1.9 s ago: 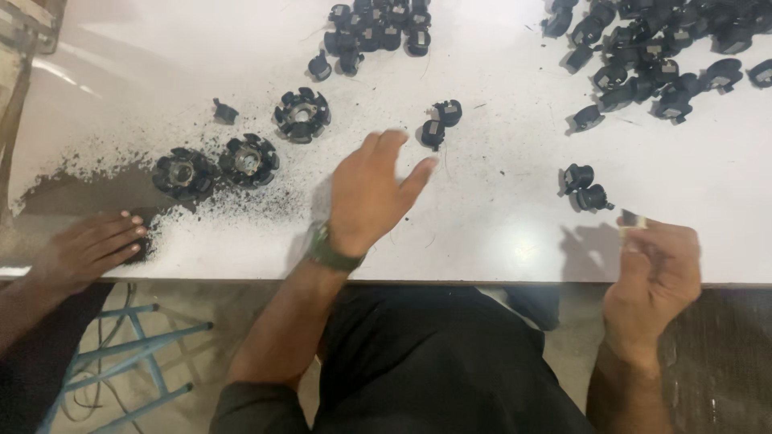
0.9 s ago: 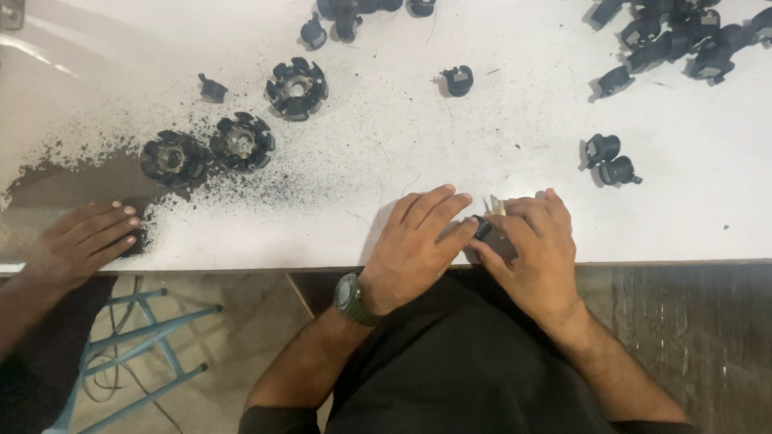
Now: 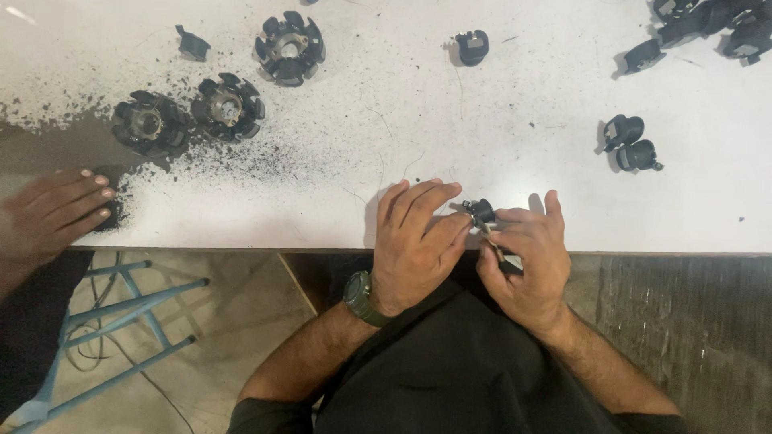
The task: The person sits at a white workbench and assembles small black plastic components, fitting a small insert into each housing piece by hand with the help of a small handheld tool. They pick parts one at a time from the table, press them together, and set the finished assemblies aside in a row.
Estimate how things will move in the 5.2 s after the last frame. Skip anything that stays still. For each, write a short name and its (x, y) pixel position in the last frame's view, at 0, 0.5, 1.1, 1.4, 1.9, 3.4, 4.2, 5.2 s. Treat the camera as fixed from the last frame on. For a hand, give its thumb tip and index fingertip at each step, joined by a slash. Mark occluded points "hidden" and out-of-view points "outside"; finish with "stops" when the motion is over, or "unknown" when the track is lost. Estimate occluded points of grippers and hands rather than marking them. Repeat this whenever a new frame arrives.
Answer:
small blade with tape-wrapped handle: (492, 241) (496, 248) (495, 247) (491, 254) (491, 255) (499, 193) (497, 256) (536, 179)
small black plastic bobbin: (480, 212) (479, 213) (478, 211) (477, 211) (474, 215) (478, 218) (480, 219) (643, 161)
small black plastic bobbin: (472, 47) (472, 47) (472, 47) (472, 47) (472, 47) (472, 47) (472, 47) (472, 178)
left hand: (465, 230)/(463, 219) (463, 229)/(466, 220) (464, 225)/(460, 222) (463, 227)/(463, 218) (457, 229)/(461, 218) (454, 221)/(452, 217) (463, 232)/(457, 227) (466, 194)/(473, 167)
right hand: (488, 243)/(496, 239) (484, 241)/(492, 235) (486, 239)/(493, 235) (483, 243)/(489, 242) (479, 241)/(479, 239) (478, 237)/(488, 206) (485, 247)/(491, 240) (513, 221)/(521, 190)

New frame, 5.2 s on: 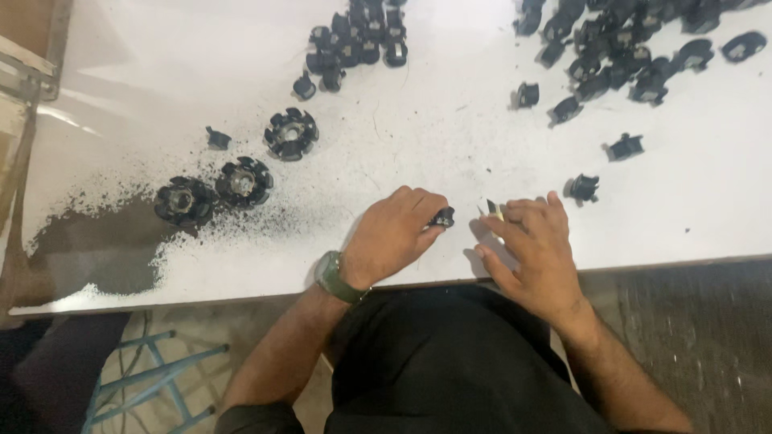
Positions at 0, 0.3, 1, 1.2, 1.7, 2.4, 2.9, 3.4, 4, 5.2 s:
small blade with tape-wrapped handle: (496, 212) (473, 234) (491, 253) (478, 285) (479, 291) (473, 291) (476, 271) (470, 241) (468, 245) (484, 256)
small black plastic bobbin: (442, 217) (454, 258) (456, 256) (457, 255) (455, 255) (453, 254) (451, 254) (453, 259) stops
left hand: (439, 231)/(441, 208) (443, 269)/(450, 247) (448, 275)/(441, 260) (447, 272)/(444, 261) (449, 276)/(447, 270) (443, 270)/(442, 264) (431, 266)/(424, 248) (432, 264)/(434, 257) (445, 269)/(443, 261) (436, 269)/(429, 266)
right hand: (484, 250)/(484, 222) (464, 273)/(463, 244) (482, 272)/(486, 262) (472, 285)/(479, 278) (469, 282)/(470, 276) (468, 285)/(469, 284) (479, 276)/(468, 272) (461, 276)/(466, 252) (459, 277)/(464, 255) (473, 275)/(478, 265)

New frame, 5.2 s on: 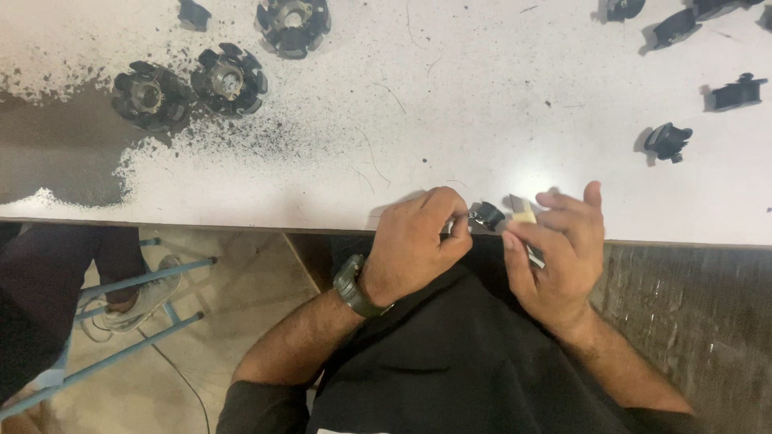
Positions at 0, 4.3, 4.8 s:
small blade with tape-wrapped handle: (522, 213) (620, 91) (553, 90)
right hand: (502, 232)/(514, 223) (625, 97)/(613, 92) (546, 106)/(542, 94)

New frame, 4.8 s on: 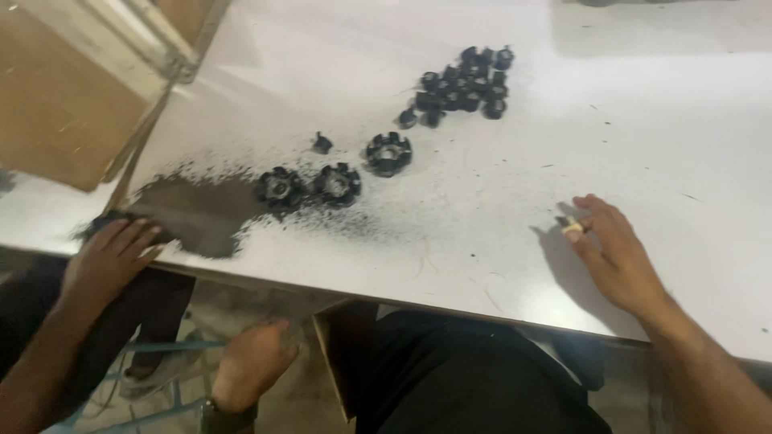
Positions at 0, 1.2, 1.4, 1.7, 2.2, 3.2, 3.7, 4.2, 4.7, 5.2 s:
small blade with tape-wrapped handle: (569, 224) (560, 288) (540, 296) (527, 291) (537, 293) (529, 307) (527, 312) (534, 300) (534, 298) (530, 310)
round black stator core with metal hub: (388, 153) (492, 288) (496, 291) (493, 288) (508, 289) (502, 286) (502, 288) (503, 291) stops
left hand: (304, 340)/(294, 324) (512, 317)/(495, 250) (518, 312)/(497, 270) (483, 287)/(475, 280) (506, 296)/(508, 273) (503, 292)/(499, 284) (496, 291)/(494, 285) (497, 291)/(494, 269) (493, 281)/(499, 268) (493, 280)/(496, 268)
right hand: (565, 234)/(561, 226) (559, 298)/(579, 287) (536, 302)/(552, 287) (519, 291)/(531, 282) (528, 294)/(539, 283) (517, 303)/(526, 292) (515, 304)/(520, 294) (522, 295)/(532, 285) (520, 294)/(531, 284) (516, 301)/(526, 294)

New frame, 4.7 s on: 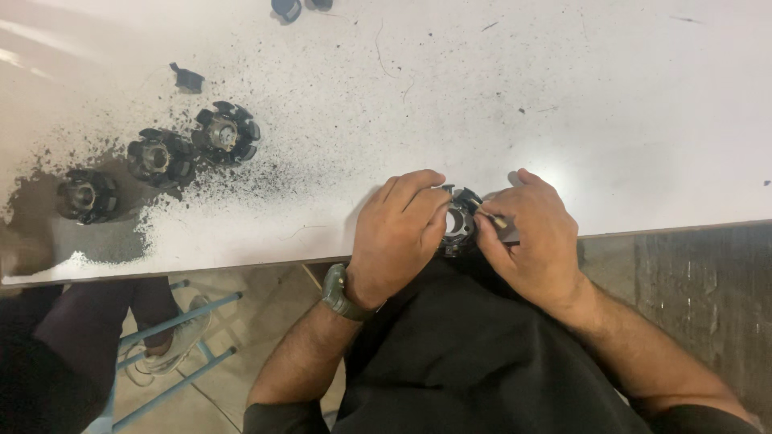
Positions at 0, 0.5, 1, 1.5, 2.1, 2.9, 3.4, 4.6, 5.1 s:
small blade with tape-wrapped handle: (496, 219) (493, 235) (490, 237) (488, 235) (623, 145) (484, 216) (470, 224) (472, 215) (472, 207)
round black stator core with metal hub: (455, 221) (459, 224) (458, 225) (462, 223) (583, 152) (587, 142) stops
round black stator core with metal hub: (226, 134) (226, 134) (226, 134) (226, 134) (303, 147) (433, 205) (433, 211) stops
left hand: (444, 210)/(447, 193) (443, 210)/(443, 195) (440, 225)/(438, 211) (431, 223)/(430, 211) (341, 196)/(273, 102) (440, 213)/(437, 191) (432, 214)/(426, 202) (424, 206)/(413, 183) (424, 213)/(423, 199)
right hand: (479, 216)/(489, 204) (476, 225)/(484, 218) (473, 228)/(479, 223) (479, 222)/(481, 218) (621, 170)/(623, 159) (487, 220)/(496, 211) (458, 218)/(460, 208) (460, 212)/(463, 203) (460, 205)/(461, 192)

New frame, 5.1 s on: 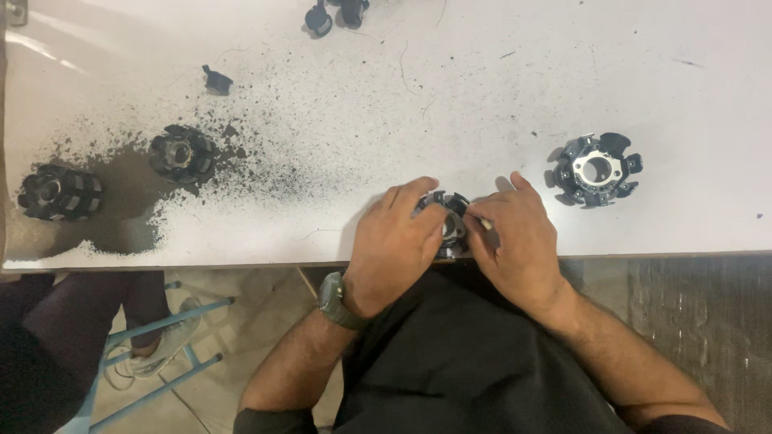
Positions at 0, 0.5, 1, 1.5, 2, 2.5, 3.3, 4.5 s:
small blade with tape-wrapped handle: (484, 223) (484, 237) (484, 239) (485, 240) (491, 241) (609, 169) (518, 209) (506, 236)
round black stator core with metal hub: (444, 224) (456, 230) (457, 231) (458, 229) (463, 227) (583, 174) (593, 175) (593, 175)
round black stator core with metal hub: (182, 153) (182, 153) (182, 153) (182, 153) (182, 153) (182, 153) (478, 215) (474, 226)
left hand: (437, 226)/(438, 212) (442, 221)/(441, 208) (444, 222)/(440, 210) (438, 227)/(436, 216) (444, 238)/(442, 223) (414, 166)/(345, 82) (481, 210)/(469, 188) (466, 222)/(465, 211)
right hand: (471, 221)/(475, 208) (470, 232)/(474, 225) (471, 232)/(475, 226) (472, 232)/(476, 228) (477, 227)/(479, 221) (604, 176)/(613, 172) (511, 214)/(523, 202) (496, 232)/(499, 222)

